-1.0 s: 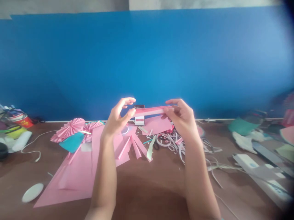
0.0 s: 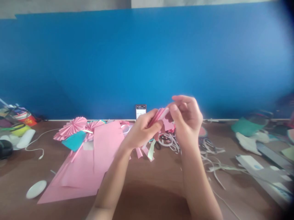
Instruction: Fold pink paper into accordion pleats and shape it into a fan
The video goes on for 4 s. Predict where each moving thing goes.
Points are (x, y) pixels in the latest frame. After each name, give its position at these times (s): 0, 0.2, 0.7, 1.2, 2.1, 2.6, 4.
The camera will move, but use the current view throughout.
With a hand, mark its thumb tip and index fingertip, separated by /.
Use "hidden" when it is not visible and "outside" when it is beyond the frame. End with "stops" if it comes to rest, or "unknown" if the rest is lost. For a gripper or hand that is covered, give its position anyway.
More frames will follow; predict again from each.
pleated pink paper strip: (156, 119) (160, 119) (160, 124) (162, 121) (166, 126) (165, 130) (162, 131)
left hand: (165, 120)/(165, 122) (165, 115)/(164, 123) (162, 112)/(163, 130) (163, 114)/(168, 114) (168, 125)/(168, 105) (166, 127)/(164, 112) (168, 132)/(166, 116)
right hand: (173, 107)/(172, 100) (176, 108)/(174, 102) (170, 112)/(170, 112) (166, 115)/(168, 113) (171, 117)/(172, 114) (170, 121)/(170, 119) (168, 123)/(161, 127)

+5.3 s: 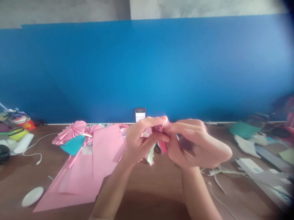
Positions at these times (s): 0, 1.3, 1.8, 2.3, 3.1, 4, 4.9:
pleated pink paper strip: (162, 138) (162, 141) (161, 138) (154, 141) (150, 139) (149, 143) (146, 143)
left hand: (167, 136)/(162, 121) (170, 137)/(167, 120) (166, 135)/(161, 117) (156, 132)/(152, 117) (148, 123)/(145, 116) (147, 125)/(152, 117) (144, 126)/(146, 123)
right hand: (169, 131)/(163, 133) (168, 130)/(165, 132) (161, 127)/(159, 123) (158, 123)/(158, 111) (150, 121)/(152, 111) (149, 122)/(144, 115) (148, 126)/(142, 122)

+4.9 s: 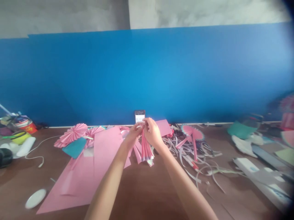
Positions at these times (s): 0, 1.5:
pleated pink paper strip: (146, 144) (144, 155)
left hand: (143, 128)/(145, 124) (143, 137)/(145, 138)
right hand: (147, 128)/(142, 124) (146, 138)/(143, 134)

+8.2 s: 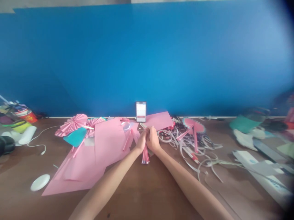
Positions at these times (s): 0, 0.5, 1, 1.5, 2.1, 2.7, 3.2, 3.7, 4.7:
right hand: (149, 133)/(146, 131) (151, 132)/(150, 130) (150, 132)/(149, 131) (151, 132)/(150, 130) (150, 133)/(149, 131) (149, 132)/(148, 128) stops

